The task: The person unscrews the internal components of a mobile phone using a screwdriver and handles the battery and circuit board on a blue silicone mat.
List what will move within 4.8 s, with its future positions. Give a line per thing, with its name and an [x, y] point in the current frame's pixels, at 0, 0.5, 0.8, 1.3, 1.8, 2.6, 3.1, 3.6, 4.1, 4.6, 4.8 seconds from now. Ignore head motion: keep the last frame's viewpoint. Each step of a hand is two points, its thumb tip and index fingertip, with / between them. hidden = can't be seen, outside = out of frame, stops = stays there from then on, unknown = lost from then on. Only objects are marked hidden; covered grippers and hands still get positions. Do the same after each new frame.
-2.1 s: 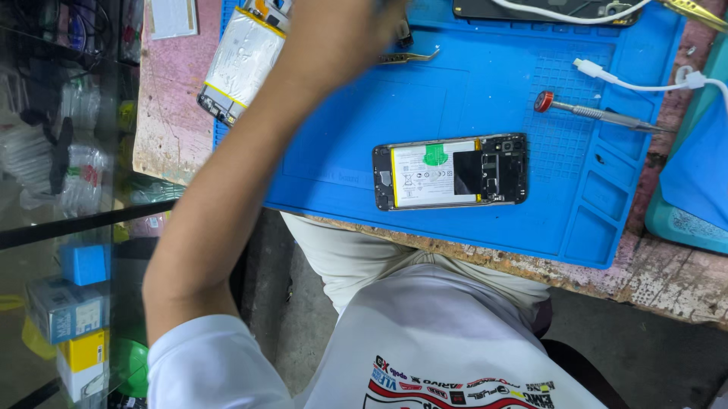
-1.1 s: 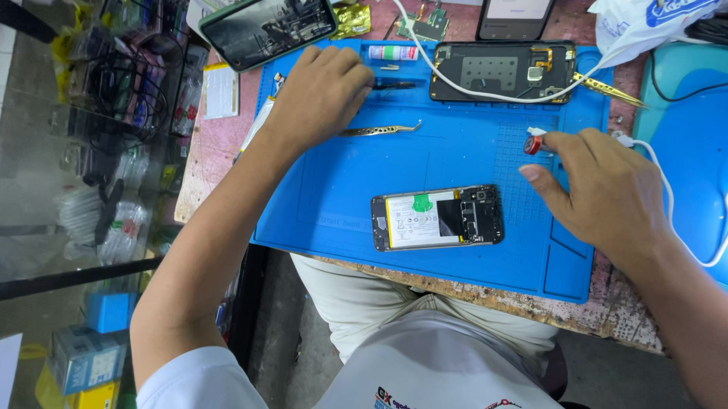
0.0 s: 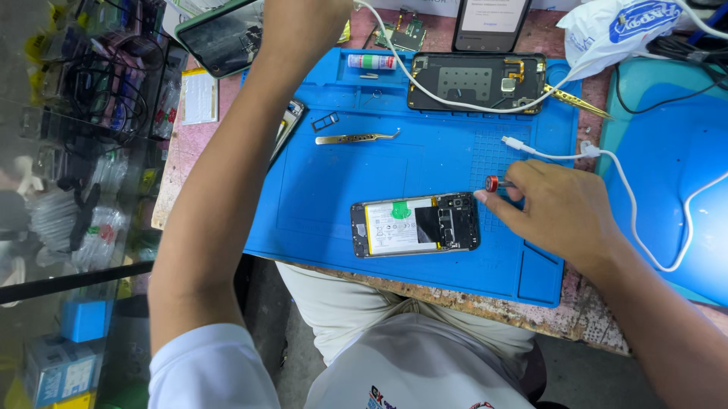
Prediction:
silver screwdriver with red cap: [506, 184] [511, 189] [523, 180] [535, 157] [543, 169] [589, 147] [607, 157] [572, 182] [551, 177] [502, 174] [498, 179]
left hand: outside/[336, 2] [344, 97]/[341, 94] [350, 97]/[347, 97] [328, 85]/[331, 79] [344, 91]/[341, 90] [442, 161]/[439, 162] [468, 157]/[477, 169] [465, 159]/[468, 177] [452, 194]/[456, 189] [426, 214]/[451, 192] [426, 213]/[450, 191]
right hand: [484, 199]/[518, 199] [485, 203]/[516, 197] [495, 195]/[519, 192] [496, 183]/[529, 176] [497, 188]/[532, 181] [547, 159]/[550, 151] [553, 180]/[622, 153] [551, 186]/[624, 169] [518, 187]/[561, 155] [468, 190]/[487, 157] [462, 194]/[477, 161]

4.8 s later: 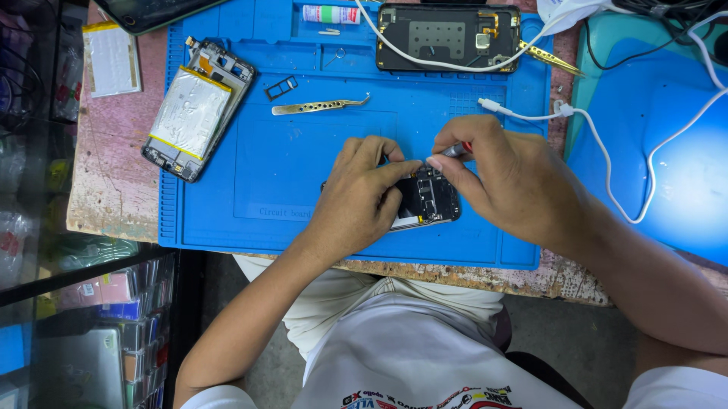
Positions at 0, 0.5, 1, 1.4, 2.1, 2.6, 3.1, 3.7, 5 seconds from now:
silver screwdriver with red cap: [453, 151] [417, 171] [438, 154] [433, 154] [416, 157] [433, 153] [433, 149] [416, 158] hidden
left hand: [392, 191]/[418, 166] [391, 190]/[415, 163] [390, 190]/[413, 152] [267, 190]/[240, 137] [264, 218]/[249, 174] [267, 227]/[253, 184] [266, 227]/[253, 183] [273, 222]/[265, 182] [312, 233]/[306, 199]
right hand: [435, 169]/[453, 133] [420, 184]/[426, 159] [423, 171]/[429, 130] [426, 168]/[431, 132] [407, 172]/[414, 128] [419, 165]/[428, 122] [426, 164]/[429, 124] [409, 172]/[401, 132] [430, 96]/[437, 68]

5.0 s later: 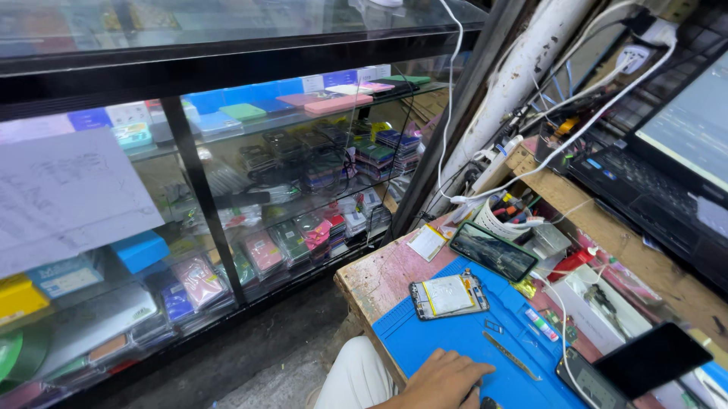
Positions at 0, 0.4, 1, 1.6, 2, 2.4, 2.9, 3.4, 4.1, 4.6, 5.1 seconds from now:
left hand: [472, 393]/[489, 370] [483, 381]/[497, 353] [494, 334]/[510, 320] [525, 311]/[527, 308] [521, 307]/[515, 305] [555, 317]/[547, 312] [629, 377]/[614, 377] [640, 395]/outside [640, 400]/outside outside outside
right hand: [573, 392]/[587, 380] outside outside outside outside outside outside outside outside outside outside

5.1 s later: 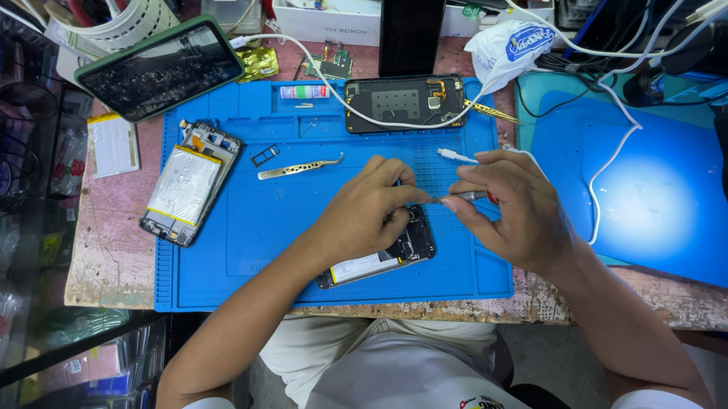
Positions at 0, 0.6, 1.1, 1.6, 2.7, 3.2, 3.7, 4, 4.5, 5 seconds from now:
silver screwdriver with red cap: [469, 195] [460, 199] [455, 201] [449, 197] [449, 199] [443, 206] [467, 188] [474, 193] [475, 196] [459, 223]
left hand: [398, 216]/[426, 201] [391, 223]/[429, 206] [389, 227]/[426, 208] [391, 226]/[423, 204] [284, 133]/[279, 135] [350, 176]/[344, 163] [377, 163]/[375, 177] [387, 173]/[392, 178] [397, 192]/[402, 195] [399, 252]/[414, 238]
right hand: [447, 203]/[469, 172] [442, 203]/[453, 165] [438, 207]/[445, 173] [443, 208]/[446, 166] [429, 208]/[442, 173] [426, 215]/[433, 178] [449, 193]/[479, 167] [460, 193]/[507, 185] [457, 198]/[502, 182] [444, 237]/[459, 210]

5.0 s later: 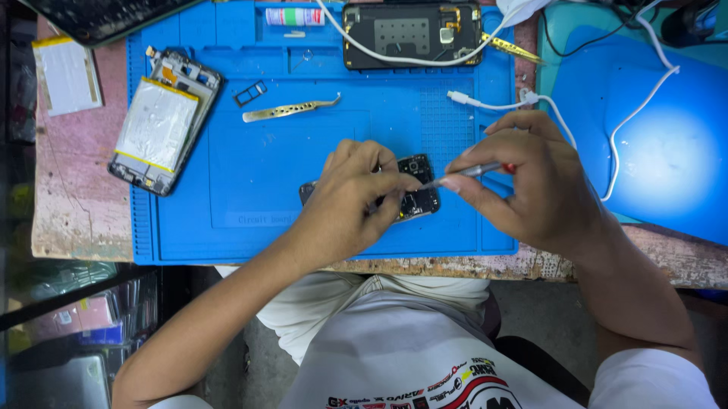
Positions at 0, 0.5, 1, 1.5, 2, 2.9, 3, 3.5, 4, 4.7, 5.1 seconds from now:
silver screwdriver with red cap: [469, 173] [462, 194] [447, 201] [443, 202] [459, 198] [433, 207] [444, 207] [445, 206] [436, 206] [439, 207] [424, 211]
small white tube with green and pink label: [295, 17] [295, 17] [295, 17] [295, 17] [295, 17] [295, 17] [295, 17] [285, 4] outside outside outside
left hand: [396, 204]/[414, 188] [400, 227]/[426, 206] [399, 229]/[427, 208] [398, 229]/[425, 205] [336, 204]/[357, 171] [248, 156]/[250, 119] [229, 132]/[226, 95] [258, 5]/outside outside [227, 45]/[214, 40] [266, 136]/[251, 129]
right hand: [449, 189]/[471, 158] [442, 208]/[461, 189] [439, 217]/[462, 196] [440, 215]/[464, 192] [442, 214]/[465, 193] [440, 227]/[429, 186] [449, 224]/[437, 187] [449, 227]/[442, 197] [454, 229]/[453, 211] [441, 226]/[442, 202] [440, 231]/[441, 213]

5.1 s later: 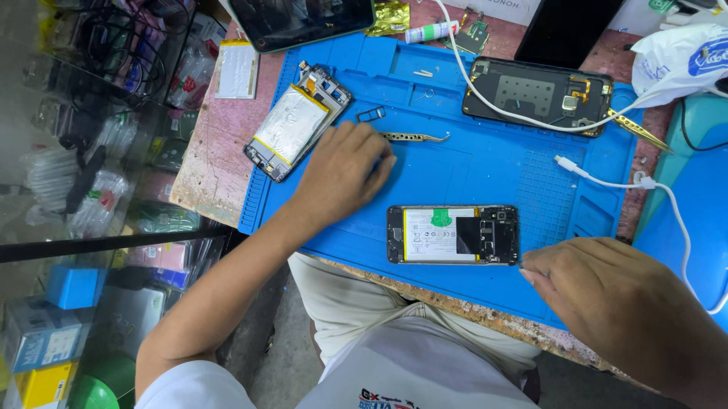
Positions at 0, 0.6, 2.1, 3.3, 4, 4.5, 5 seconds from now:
silver screwdriver with red cap: [521, 265] [533, 270] [549, 245] [594, 258] [562, 232] [549, 227] [557, 231]
left hand: [392, 162]/[383, 153] [393, 212]/[393, 210] [388, 198]/[385, 196] [481, 230]/[489, 232] [443, 222]/[452, 189] [444, 220]/[455, 188] [353, 171]/[352, 150]
right hand: [533, 289]/[539, 272] [538, 291]/[540, 271] [551, 262]/[565, 257] [581, 268]/[605, 269] [543, 243]/[565, 220] [537, 244]/[548, 221] [542, 242]/[555, 213]

